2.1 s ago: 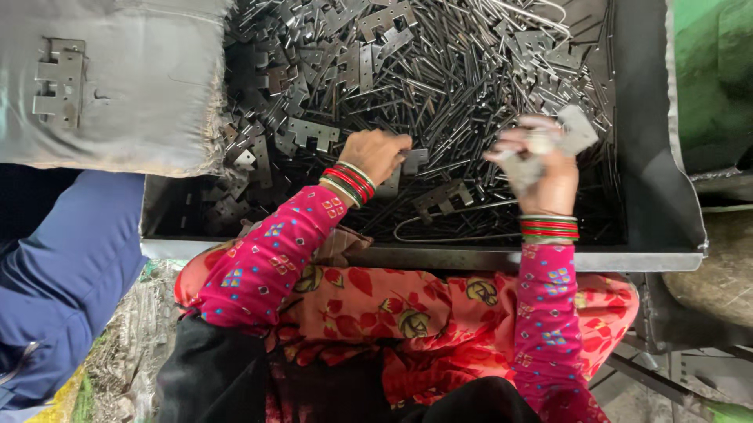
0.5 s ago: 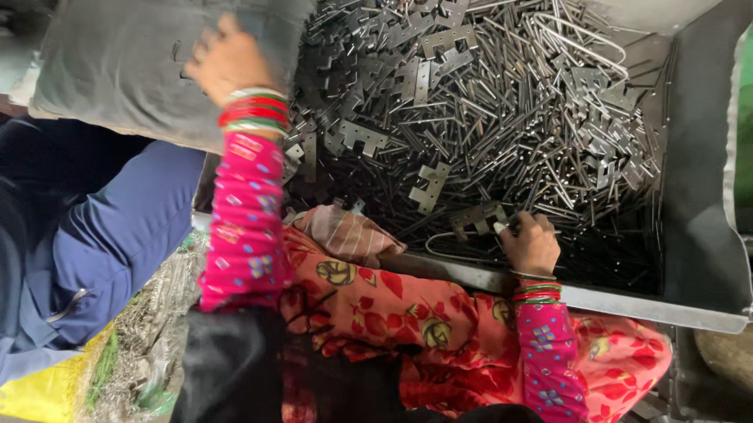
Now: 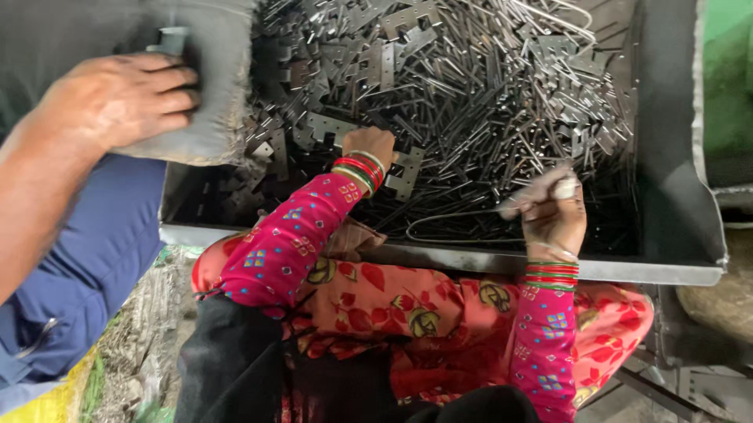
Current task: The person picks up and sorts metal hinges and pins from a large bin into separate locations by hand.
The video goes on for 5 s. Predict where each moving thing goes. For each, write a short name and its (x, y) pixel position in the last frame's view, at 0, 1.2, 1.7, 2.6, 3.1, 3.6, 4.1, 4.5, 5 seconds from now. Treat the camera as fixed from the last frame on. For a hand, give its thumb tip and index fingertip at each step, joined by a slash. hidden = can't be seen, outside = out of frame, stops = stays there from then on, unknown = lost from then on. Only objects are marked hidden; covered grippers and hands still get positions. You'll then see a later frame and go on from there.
bent wire hook tool: (461, 228) (461, 228) (461, 228) (492, 206) (505, 194) (482, 231) (517, 220) (590, 122) (599, 112)
dark hinge leaf: (535, 192) (515, 203) (479, 202) hidden hidden hidden hidden hidden hidden
steel hinge leaf: (405, 173) (452, 118) (394, 70) (192, 72) hidden hidden hidden hidden hidden
left hand: (395, 155)/(380, 152) (439, 142)/(446, 119) (366, 103)/(366, 83) (455, 215)/(466, 173) (440, 198)/(441, 190) (445, 263)/(444, 224) (453, 236)/(489, 194) (525, 140)/(535, 103) (558, 116)/(569, 90)
right hand: (564, 185)/(560, 178) (540, 170)/(523, 166) (469, 208)/(480, 189) (502, 217)/(501, 201) (485, 209)/(494, 191) (492, 222)/(502, 205) (517, 217)/(533, 194) (634, 230)/(656, 227) (638, 233)/(646, 243)

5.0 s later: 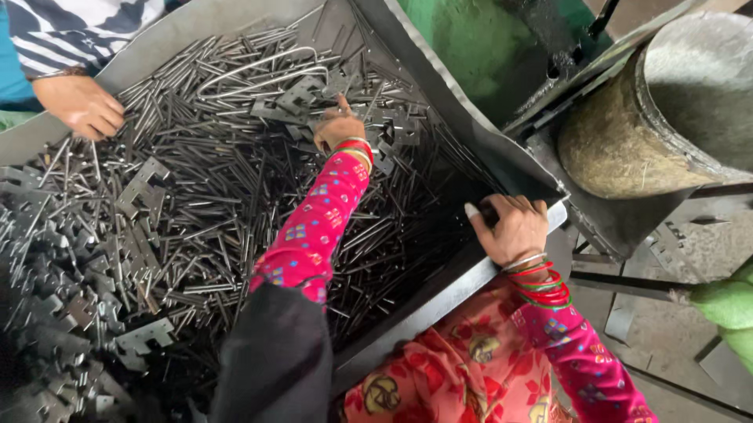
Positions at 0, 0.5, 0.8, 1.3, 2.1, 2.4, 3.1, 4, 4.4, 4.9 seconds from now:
bent wire hook tool: (365, 106) (309, 217) (269, 301) (406, 129) (298, 318) (249, 321) outside outside outside outside
left hand: (347, 126)/(334, 98) (251, 250)/(268, 208) (201, 358)/(231, 291) (381, 144)/(378, 116) (241, 360)/(252, 309) (275, 339)/(267, 314) outside (126, 413)/(100, 401) (183, 407)/(170, 370) (211, 392)/(208, 364)
right hand: (470, 211)/(487, 210) (471, 214)/(489, 213) (476, 208)/(494, 211) (471, 210)/(488, 210) (470, 199)/(488, 198) (461, 199)/(477, 193) (191, 401)/(182, 367) (135, 336)/(87, 331) (162, 326)/(108, 295) (125, 348)/(83, 351)

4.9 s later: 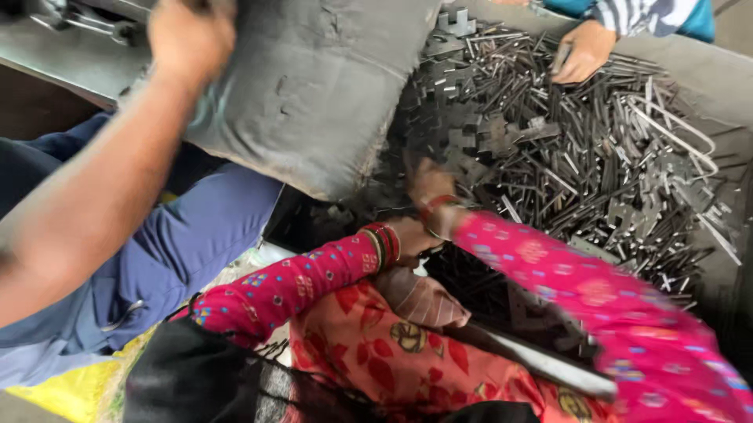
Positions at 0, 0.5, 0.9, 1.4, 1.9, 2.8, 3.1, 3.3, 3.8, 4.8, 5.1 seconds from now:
bent wire hook tool: (504, 200) (513, 236) (647, 233) (752, 357) stops
steel hinge leaf: hidden hidden hidden (580, 268) (601, 258) (639, 274) (607, 261) (436, 115) (369, 121) stops
steel hinge leaf: hidden hidden hidden (617, 319) (699, 346) (640, 311) (550, 288) hidden hidden hidden hidden
steel hinge leaf: hidden hidden hidden hidden hidden hidden hidden hidden hidden (540, 302) (575, 258)
steel hinge leaf: hidden hidden hidden hidden hidden hidden hidden hidden (630, 356) (651, 310) (681, 361)
left hand: (417, 256)/(436, 241) (442, 257)/(460, 250) (497, 256)/(505, 247) (536, 228)/(527, 222) (540, 230)/(536, 216) (578, 224)/(580, 225) (535, 245)/(539, 235) (402, 130)/(392, 124) (486, 188)/(477, 175) (568, 293)/(553, 287) (575, 253)/(578, 237)
right hand: (418, 174)/(406, 148) (544, 272)/(548, 223) (618, 292)/(669, 266) (610, 318)/(639, 327) (697, 342)/(691, 322) (679, 290)/(662, 286) (573, 279)/(556, 262) (589, 311)/(606, 293) (620, 364)/(629, 339) (647, 344)/(665, 333) (691, 350)/(664, 329)

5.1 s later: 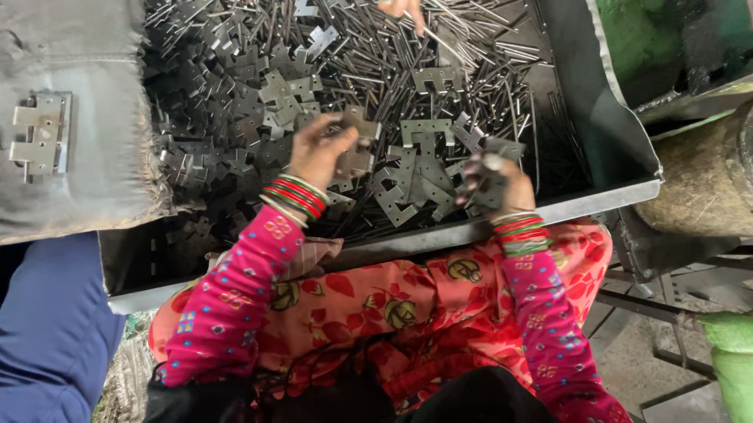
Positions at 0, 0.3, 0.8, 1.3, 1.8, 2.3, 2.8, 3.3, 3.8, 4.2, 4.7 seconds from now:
steel hinge leaf: (356, 141) (370, 159) outside outside outside hidden hidden hidden hidden hidden hidden
steel hinge leaf: (494, 170) (390, 171) hidden hidden hidden hidden hidden hidden hidden hidden hidden
steel hinge leaf: hidden hidden (420, 175) (434, 186) (396, 191) (449, 166) (392, 163) hidden hidden hidden hidden
steel hinge leaf: hidden hidden hidden hidden (347, 157) (289, 101) (336, 112) (6, 116) (30, 123) stops
steel hinge leaf: hidden hidden hidden hidden hidden hidden hidden (394, 179) (491, 164) (368, 195) (374, 172)
left hand: (361, 137)/(360, 122) (376, 175)/(369, 146) outside (309, 150)/(314, 147) (345, 166)/(338, 158) (306, 82)/(312, 72) (331, 137)/(325, 114) (46, 86)/(26, 82) (317, 149)/(309, 137) (318, 100)/(310, 93) (284, 60)/(287, 55)
right hand: (493, 158)/(475, 155) (401, 165)/(386, 162) (399, 214)/(415, 197) (442, 167)/(440, 157) (383, 214)/(381, 195) (448, 146)/(434, 148) (386, 171)/(382, 156) (381, 199)/(382, 178) (511, 138)/(500, 138) (369, 204)/(367, 189) (368, 185)/(365, 172)

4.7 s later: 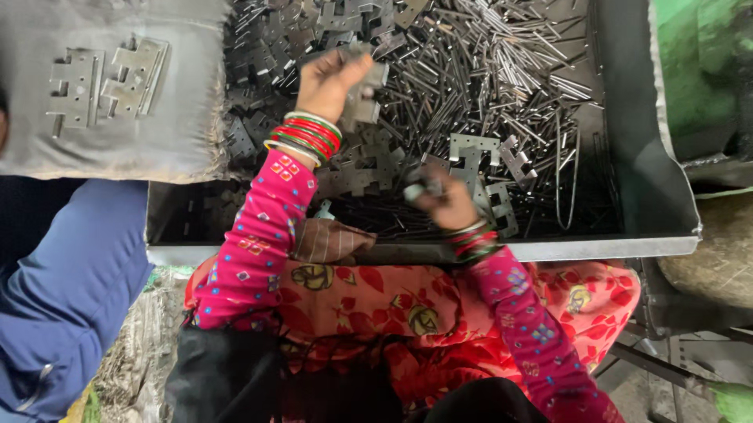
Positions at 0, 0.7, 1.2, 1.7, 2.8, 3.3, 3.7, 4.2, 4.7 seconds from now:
steel hinge leaf: (362, 89) (381, 93) (5, 74) (34, 85) stops
steel hinge leaf: hidden hidden (432, 188) (491, 178) (503, 194) hidden hidden hidden hidden
steel hinge leaf: hidden hidden hidden (372, 150) (408, 126) (428, 152) (383, 115) (98, 75) (134, 72)
steel hinge leaf: hidden hidden hidden hidden hidden (455, 202) (471, 200) (461, 193) (530, 185)
left hand: (365, 60)/(368, 56) (364, 123)/(361, 113) (60, 56)/(33, 47) (372, 169)/(369, 160) (411, 134)/(412, 118) (414, 166)/(414, 144) (389, 138)/(391, 122) (137, 68)/(132, 64) (374, 155)/(373, 147)
right hand: (415, 194)/(415, 180) (441, 172)/(446, 164) (432, 174)/(443, 161) (522, 167)/(519, 160) (506, 172)/(497, 168) (453, 205)/(465, 190) (452, 204)/(462, 196) (455, 197)/(458, 189) (533, 197)/(524, 185)

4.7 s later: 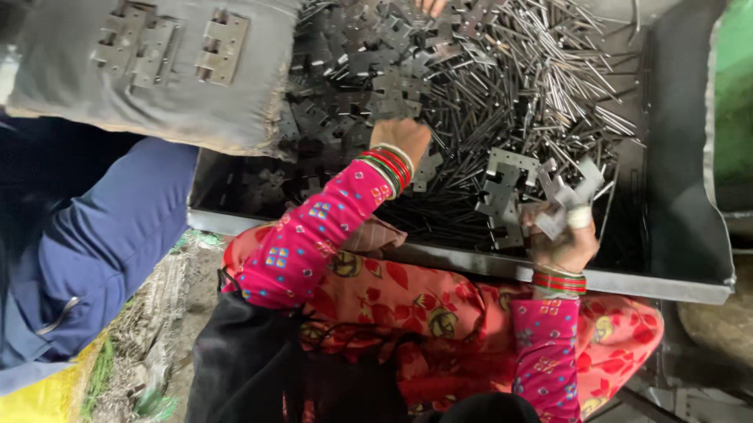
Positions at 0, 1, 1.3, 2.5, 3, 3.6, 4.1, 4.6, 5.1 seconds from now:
steel hinge leaf: (568, 197) (559, 183) (507, 189) hidden hidden hidden hidden hidden hidden
steel hinge leaf: (414, 132) (466, 90) (494, 190) (235, 34) hidden hidden hidden hidden hidden
steel hinge leaf: hidden hidden hidden (563, 180) (531, 195) (504, 148) (513, 172) (507, 197) hidden
steel hinge leaf: hidden hidden hidden hidden (423, 151) (462, 148) (469, 111) (499, 178) (279, 5)
steel hinge leaf: hidden hidden hidden hidden hidden (538, 237) (538, 237) (538, 237) (492, 209)
left hand: (416, 149)/(415, 140) (460, 95)/(461, 90) (497, 206)/(492, 183) (428, 142)/(422, 140) (430, 165)/(413, 133) (445, 114)/(447, 99) (445, 114)/(451, 94) (497, 197)/(498, 164) (267, 31)/(264, 14)
right hand: (570, 209)/(562, 196) (538, 176)/(536, 171) (527, 182)/(500, 186) (542, 177)/(553, 176) (553, 184)/(553, 180) (490, 156)/(502, 159) (507, 178)/(520, 172) (522, 191)/(504, 184) (486, 226)/(498, 198)

